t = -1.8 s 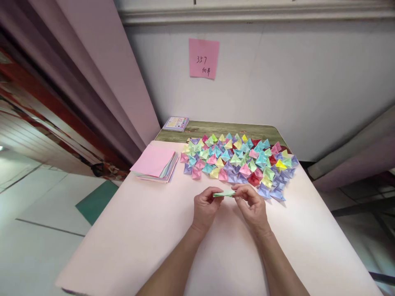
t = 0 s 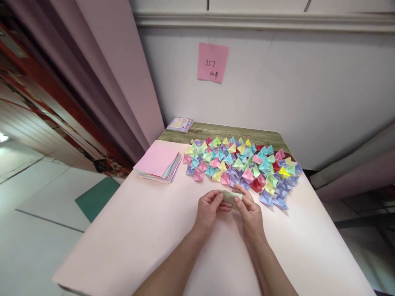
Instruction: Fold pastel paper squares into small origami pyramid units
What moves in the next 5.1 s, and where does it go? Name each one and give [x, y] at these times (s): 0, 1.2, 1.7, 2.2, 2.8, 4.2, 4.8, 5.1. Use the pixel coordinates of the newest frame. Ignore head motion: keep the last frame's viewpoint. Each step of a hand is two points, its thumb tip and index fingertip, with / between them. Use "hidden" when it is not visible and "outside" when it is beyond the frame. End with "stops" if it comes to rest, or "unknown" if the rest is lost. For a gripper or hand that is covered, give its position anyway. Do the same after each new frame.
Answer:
left hand: [225, 194]/[225, 194] [226, 196]/[230, 194] [235, 205]/[232, 197] [226, 197]/[229, 196] [224, 194]/[226, 198] [230, 198]/[228, 204] stops
right hand: [235, 197]/[229, 196] [240, 195]/[236, 198] [237, 196]/[237, 202] [233, 198]/[232, 204] [230, 203]/[224, 196] [233, 197]/[233, 199] [231, 199]/[228, 196] [231, 200]/[228, 199]

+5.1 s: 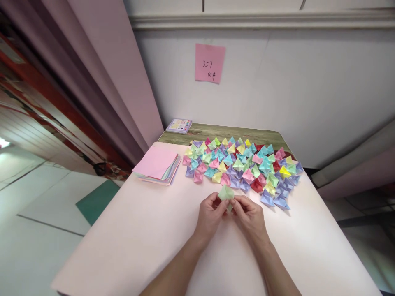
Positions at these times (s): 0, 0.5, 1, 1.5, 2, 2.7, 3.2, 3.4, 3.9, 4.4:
light green origami paper: [226, 195] [227, 198] [228, 204] [229, 208] [224, 199] [224, 200] [224, 200] [225, 201] [222, 198] [226, 198]
left hand: [230, 201]/[227, 205] [232, 202]/[231, 206] [231, 204]/[225, 188] [232, 207]/[226, 202] [222, 195]/[217, 196] [226, 198]/[218, 196] [227, 199]/[220, 198] [227, 198]/[222, 199] [222, 195]/[218, 198] [227, 199]/[222, 198]
right hand: [231, 202]/[228, 200] [233, 200]/[232, 205] [232, 204]/[235, 211] [231, 203]/[232, 206] [236, 198]/[234, 196] [233, 200]/[231, 198] [233, 200]/[233, 203] [235, 198]/[233, 200] [230, 205]/[228, 201] [236, 199]/[235, 200]

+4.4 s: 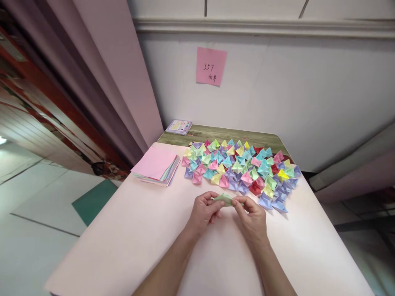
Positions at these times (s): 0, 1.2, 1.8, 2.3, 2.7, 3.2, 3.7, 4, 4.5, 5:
left hand: [225, 201]/[221, 200] [222, 198]/[219, 199] [216, 195]/[221, 197] [224, 199]/[225, 201] [222, 197]/[222, 196] [225, 200]/[221, 199] [219, 195]/[219, 195] [221, 199]/[221, 195] [227, 201]/[227, 203] [221, 196]/[222, 199]
right hand: [234, 201]/[233, 202] [230, 204]/[228, 195] [227, 207]/[227, 200] [234, 204]/[236, 204] [228, 204]/[229, 202] [223, 208]/[223, 207] [227, 204]/[228, 203] [227, 208]/[228, 209] [232, 204]/[232, 207] [225, 211]/[230, 200]

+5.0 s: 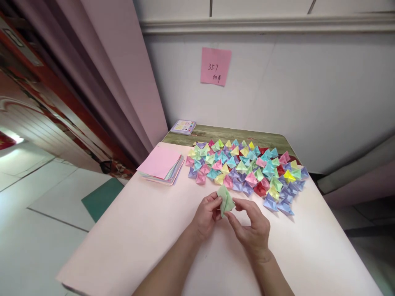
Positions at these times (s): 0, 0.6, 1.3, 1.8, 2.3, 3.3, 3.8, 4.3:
right hand: [230, 212]/[235, 201] [230, 210]/[233, 204] [230, 210]/[230, 205] [225, 220]/[231, 211] [224, 219]/[224, 208] [248, 200]/[236, 198] [240, 203]/[237, 199] [241, 207]/[239, 195]

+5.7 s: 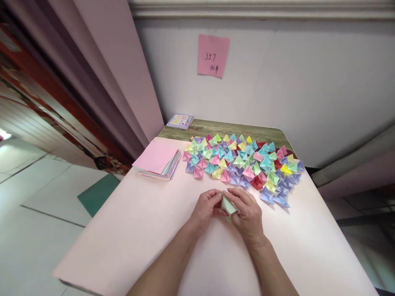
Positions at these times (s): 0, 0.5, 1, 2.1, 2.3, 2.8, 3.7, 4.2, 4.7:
light green origami paper: [228, 205] [224, 200] [226, 199] [225, 192] [227, 192] [230, 190] [226, 192] [224, 192] [227, 196]
left hand: [224, 193]/[228, 196] [221, 190]/[224, 193] [223, 190]/[226, 193] [220, 193]/[221, 189] [222, 194]/[223, 191] [230, 198]/[226, 194] [227, 195]/[227, 198] [226, 194]/[222, 197] [226, 194]/[222, 202]
right hand: [239, 209]/[224, 192] [236, 202]/[226, 197] [237, 200]/[224, 193] [224, 199]/[227, 196] [226, 199]/[229, 192] [232, 199]/[234, 188] [231, 198]/[230, 193] [228, 197]/[226, 192] [230, 196]/[228, 201]

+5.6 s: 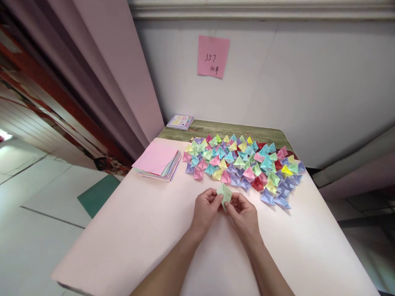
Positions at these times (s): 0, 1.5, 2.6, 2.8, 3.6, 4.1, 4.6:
light green origami paper: [224, 195] [221, 191] [216, 196] [219, 197] [229, 202] [239, 184] [243, 165]
left hand: [225, 195]/[223, 200] [223, 194]/[220, 196] [220, 192]/[219, 195] [219, 189]/[220, 196] [236, 209]/[229, 212] [249, 204]/[234, 209] [234, 168]/[243, 187]
right hand: [225, 201]/[225, 198] [226, 201]/[226, 199] [219, 206]/[225, 212] [220, 206]/[225, 212] [238, 198]/[237, 200] [244, 183]/[248, 194] [254, 156]/[246, 163]

